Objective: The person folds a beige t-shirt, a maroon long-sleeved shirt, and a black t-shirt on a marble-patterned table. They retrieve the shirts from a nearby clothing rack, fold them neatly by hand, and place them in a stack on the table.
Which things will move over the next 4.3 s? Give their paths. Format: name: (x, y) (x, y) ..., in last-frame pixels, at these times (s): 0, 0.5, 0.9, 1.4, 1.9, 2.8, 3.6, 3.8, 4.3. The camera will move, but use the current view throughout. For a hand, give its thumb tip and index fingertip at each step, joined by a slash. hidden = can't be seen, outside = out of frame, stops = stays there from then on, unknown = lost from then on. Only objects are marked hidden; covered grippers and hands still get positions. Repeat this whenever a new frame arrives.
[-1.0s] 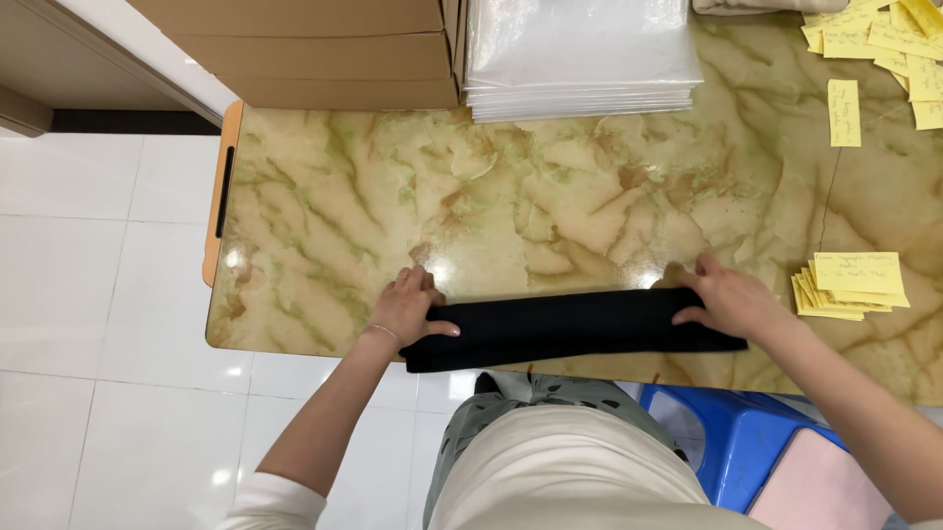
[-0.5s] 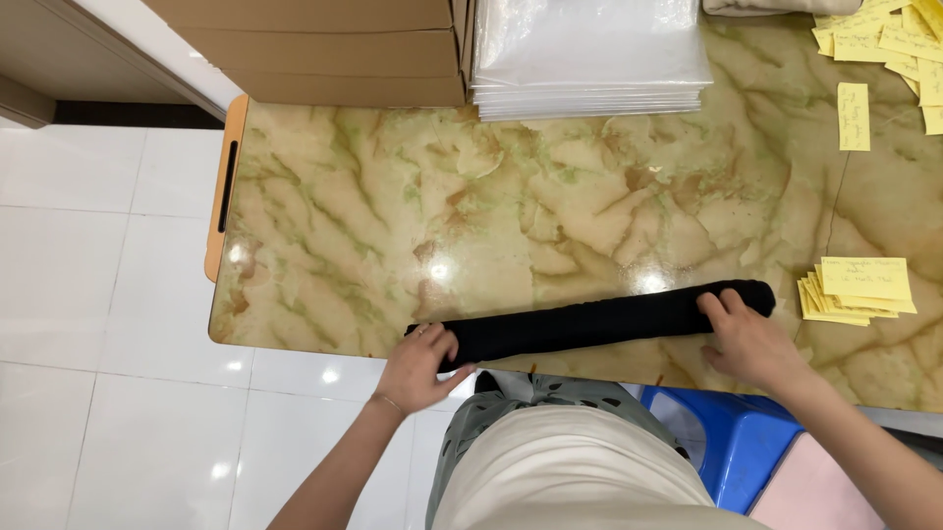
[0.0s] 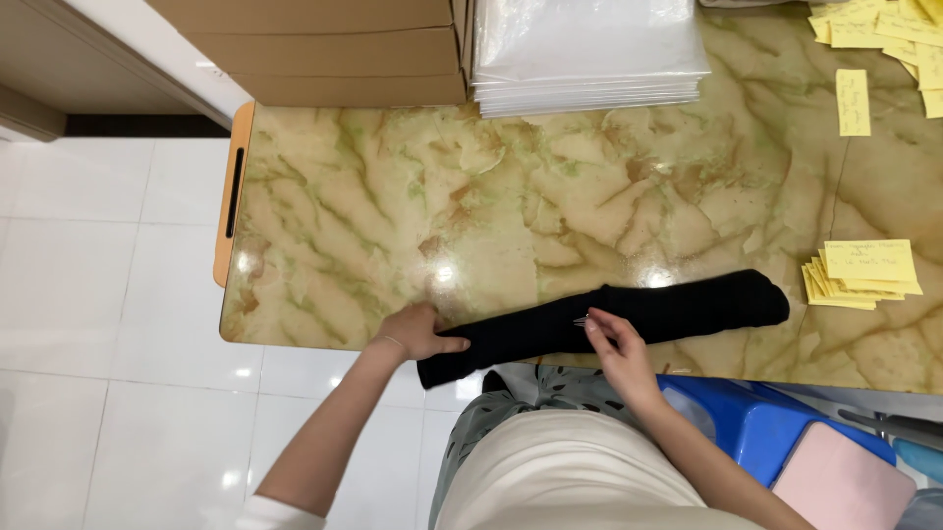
black t-shirt: (604, 319) (689, 311) (672, 327) (674, 317) (746, 106) outside outside stops
left hand: (470, 348)/(439, 344) (719, 299)/(715, 308) (699, 308)/(705, 305) (679, 294)/(678, 297) (667, 139)/(639, 146) outside (606, 186)/(606, 162) (561, 226)/(558, 204) (635, 272)/(639, 256)
right hand: (590, 322)/(591, 308) (647, 316)/(611, 305) (696, 350)/(697, 352) (699, 280)/(718, 310) (793, 105)/(792, 113) outside/(804, 13) (842, 298)/(828, 277) (815, 340)/(802, 320) (927, 463)/(922, 434)

